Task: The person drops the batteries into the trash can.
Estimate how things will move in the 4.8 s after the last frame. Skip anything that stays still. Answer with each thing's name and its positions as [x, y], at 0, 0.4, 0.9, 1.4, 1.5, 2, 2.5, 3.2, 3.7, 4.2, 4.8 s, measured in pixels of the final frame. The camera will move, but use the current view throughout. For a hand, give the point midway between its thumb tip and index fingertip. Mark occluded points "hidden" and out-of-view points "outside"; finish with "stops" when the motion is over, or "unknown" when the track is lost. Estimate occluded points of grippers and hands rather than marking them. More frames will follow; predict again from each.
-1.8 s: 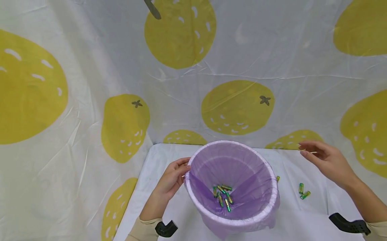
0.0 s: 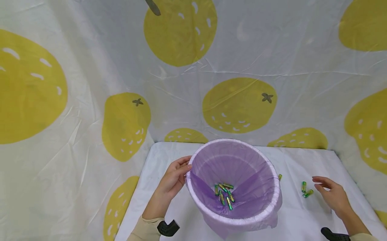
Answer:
green and gold battery: [308, 193] [308, 193] [308, 194] [306, 194] [306, 194] [308, 193] [308, 191] [304, 177] [296, 166] [288, 157] hidden
right hand: [319, 181] [318, 193] [316, 196] [314, 197] [314, 196] [316, 195] [317, 192] [311, 177] [303, 167] [295, 159] unknown

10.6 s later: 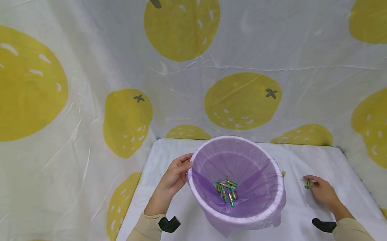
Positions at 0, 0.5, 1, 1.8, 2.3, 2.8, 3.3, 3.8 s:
green and gold battery: [307, 183] [309, 183] [309, 183] [310, 177] [312, 172] [308, 165] [306, 158] hidden
right hand: [314, 182] [312, 183] [312, 184] [312, 177] [314, 172] [309, 166] [306, 159] unknown

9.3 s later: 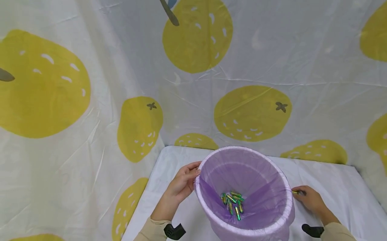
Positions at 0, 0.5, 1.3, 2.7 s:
green and gold battery: [295, 193] [295, 191] [299, 182] hidden
right hand: [298, 193] [299, 191] [305, 183] unknown

